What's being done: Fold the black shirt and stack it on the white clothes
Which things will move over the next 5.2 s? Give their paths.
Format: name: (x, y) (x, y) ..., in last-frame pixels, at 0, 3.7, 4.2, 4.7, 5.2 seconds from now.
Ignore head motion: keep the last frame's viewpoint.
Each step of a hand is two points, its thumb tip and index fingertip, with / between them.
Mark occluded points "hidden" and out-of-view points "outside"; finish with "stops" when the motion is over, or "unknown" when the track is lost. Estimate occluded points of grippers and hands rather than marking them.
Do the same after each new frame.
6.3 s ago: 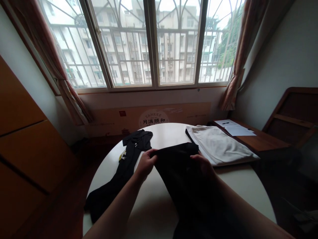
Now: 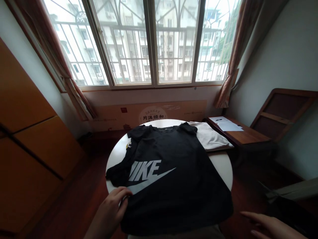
black Nike T-shirt: (171, 176) hidden (162, 165) (165, 160) (167, 159)

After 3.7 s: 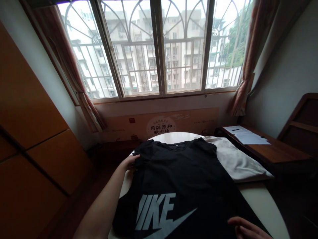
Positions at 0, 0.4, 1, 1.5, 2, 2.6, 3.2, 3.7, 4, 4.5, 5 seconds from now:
black Nike T-shirt: hidden (177, 195) (181, 189) (183, 187) (182, 187) (184, 186) (182, 182) (181, 182) (179, 182) (184, 185) (183, 182)

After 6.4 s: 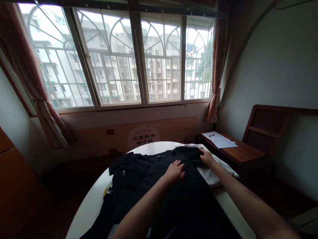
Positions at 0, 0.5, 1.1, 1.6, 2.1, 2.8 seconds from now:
black Nike T-shirt: (161, 198) (160, 190) (162, 188) (160, 189) (160, 189) (162, 192)
left hand: (185, 174)/(184, 165) (190, 163)/(190, 156) (180, 149)/(182, 148) (178, 151)/(182, 146) (186, 153)/(186, 148) (189, 163)/(187, 156)
right hand: (201, 156)/(196, 147) (195, 154)/(190, 142) (195, 169)/(190, 154) (195, 165)/(188, 160) (196, 171)/(190, 166) (198, 169)/(193, 160)

